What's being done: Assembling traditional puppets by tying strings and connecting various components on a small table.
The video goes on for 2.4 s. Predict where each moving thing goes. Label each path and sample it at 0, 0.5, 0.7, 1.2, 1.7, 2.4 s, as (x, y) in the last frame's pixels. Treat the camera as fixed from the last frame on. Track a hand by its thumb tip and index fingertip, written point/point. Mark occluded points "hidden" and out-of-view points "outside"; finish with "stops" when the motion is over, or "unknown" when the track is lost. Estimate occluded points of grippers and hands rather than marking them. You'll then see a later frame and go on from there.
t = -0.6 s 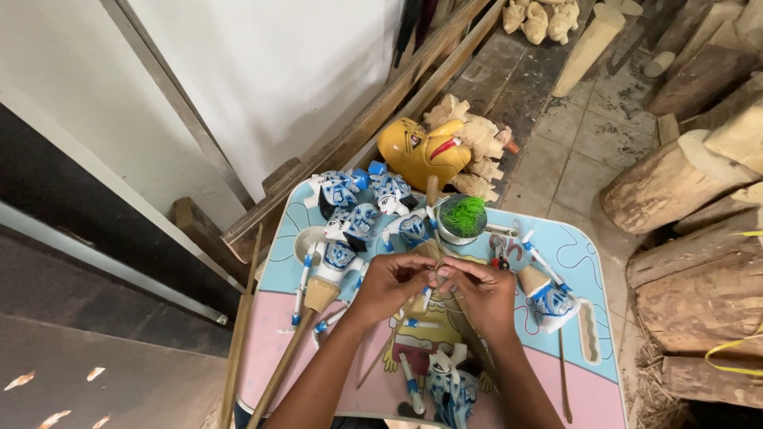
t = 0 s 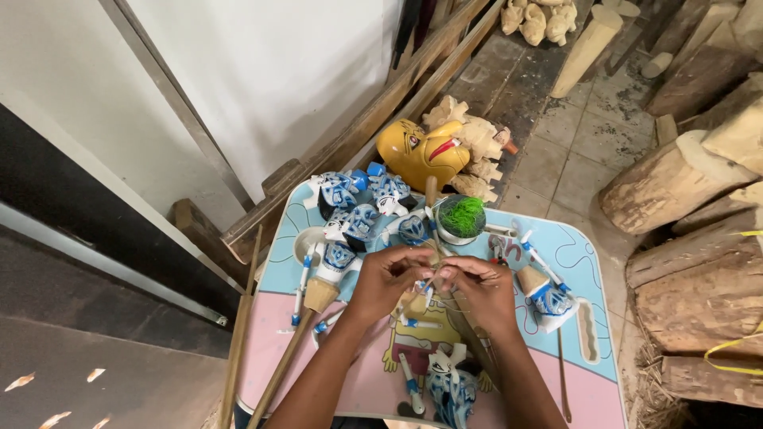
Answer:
small white and blue puppet arm: (428, 293) (427, 292) (428, 290) (430, 288) (427, 274) (450, 280)
thin wooden control rod: (384, 324) hidden hidden hidden hidden (338, 334)
left hand: (433, 272)/(434, 250) (432, 267)/(443, 265) (420, 255)/(431, 259) (426, 271)/(419, 240) (434, 290)/(422, 267) (438, 281)/(446, 270)
right hand: (441, 270)/(439, 258) (437, 272)/(438, 259) (433, 274)/(431, 267) (437, 270)/(436, 268) (457, 258)/(451, 257) (460, 262)/(456, 261)

